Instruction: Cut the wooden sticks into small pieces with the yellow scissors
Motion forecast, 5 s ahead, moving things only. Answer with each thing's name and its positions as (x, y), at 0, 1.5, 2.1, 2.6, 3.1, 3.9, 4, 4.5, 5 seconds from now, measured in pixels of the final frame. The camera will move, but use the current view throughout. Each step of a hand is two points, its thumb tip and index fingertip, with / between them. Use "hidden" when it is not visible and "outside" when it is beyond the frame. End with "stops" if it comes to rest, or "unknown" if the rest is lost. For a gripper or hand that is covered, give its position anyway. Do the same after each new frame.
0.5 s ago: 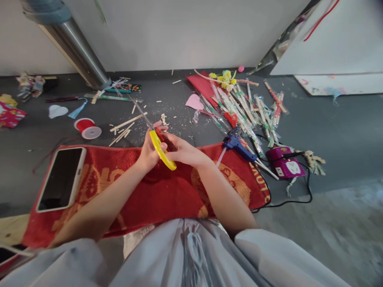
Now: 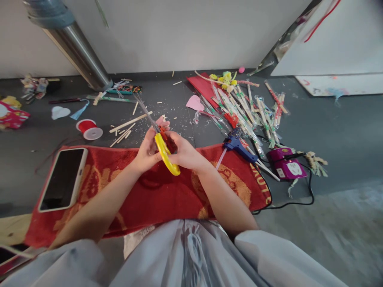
yellow-handled scissors: (158, 132) (169, 131) stops
left hand: (165, 155)/(163, 121) (153, 133)/(159, 135) stops

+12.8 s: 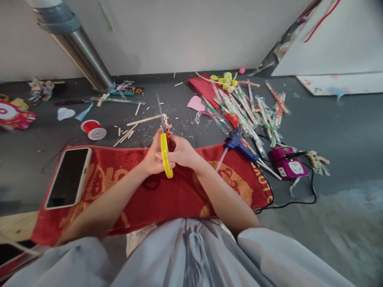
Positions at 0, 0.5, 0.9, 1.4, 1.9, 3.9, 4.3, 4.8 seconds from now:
yellow-handled scissors: (163, 134) (164, 132) (180, 122) (164, 130) (166, 132) (171, 129) stops
long wooden stick: (145, 120) (147, 118) (167, 103) (148, 120) (150, 130) (151, 114) stops
right hand: (156, 155)/(159, 147) (157, 153)/(160, 146) (165, 140)/(173, 132) (165, 149)/(170, 130) (162, 147)/(170, 133) (157, 136)/(164, 144) stops

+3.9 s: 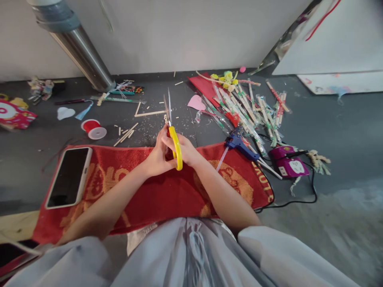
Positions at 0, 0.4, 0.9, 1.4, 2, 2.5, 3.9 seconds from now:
long wooden stick: (151, 113) (150, 113) (149, 112) (152, 111) (149, 113) (157, 110) (149, 132)
left hand: (181, 161)/(172, 126) (180, 162)/(170, 126) (180, 162)/(171, 125) (181, 159)/(171, 125) (180, 162)/(170, 126) (175, 149)/(170, 127) (149, 132)/(155, 137)
right hand: (158, 135)/(164, 143) (157, 136)/(163, 144) (156, 135)/(164, 143) (161, 132)/(162, 145) (157, 135)/(163, 145) (168, 133)/(174, 137) (160, 142)/(175, 132)

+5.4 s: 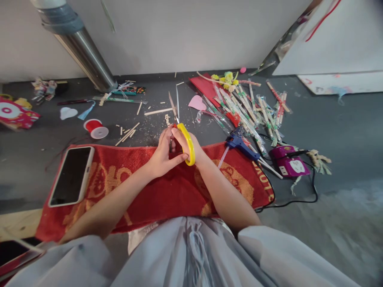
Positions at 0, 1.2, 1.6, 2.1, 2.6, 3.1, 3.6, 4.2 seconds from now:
yellow-handled scissors: (179, 125) (175, 128) (169, 132) (166, 136) (165, 137) stops
long wooden stick: (159, 111) (154, 117) (155, 121) hidden hidden hidden hidden hidden
left hand: (186, 158)/(175, 126) (173, 148)/(167, 127) (160, 136)/(154, 119) (150, 130)/(153, 129) stops
right hand: (170, 128)/(173, 143) (166, 133)/(175, 144) (164, 141)/(174, 141) (162, 144)/(174, 139) (161, 146)/(173, 143) stops

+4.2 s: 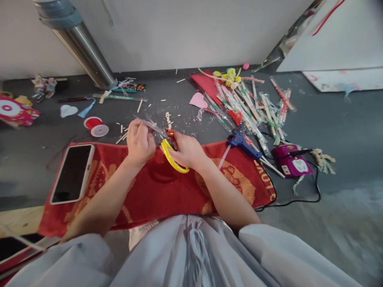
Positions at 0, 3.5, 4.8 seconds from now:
yellow-handled scissors: (165, 136) (187, 116) (170, 133)
left hand: (149, 131)/(152, 129) (152, 131)/(158, 120) (156, 128)/(161, 134)
right hand: (162, 146)/(171, 143) (179, 121)/(183, 130) (165, 140)/(179, 133)

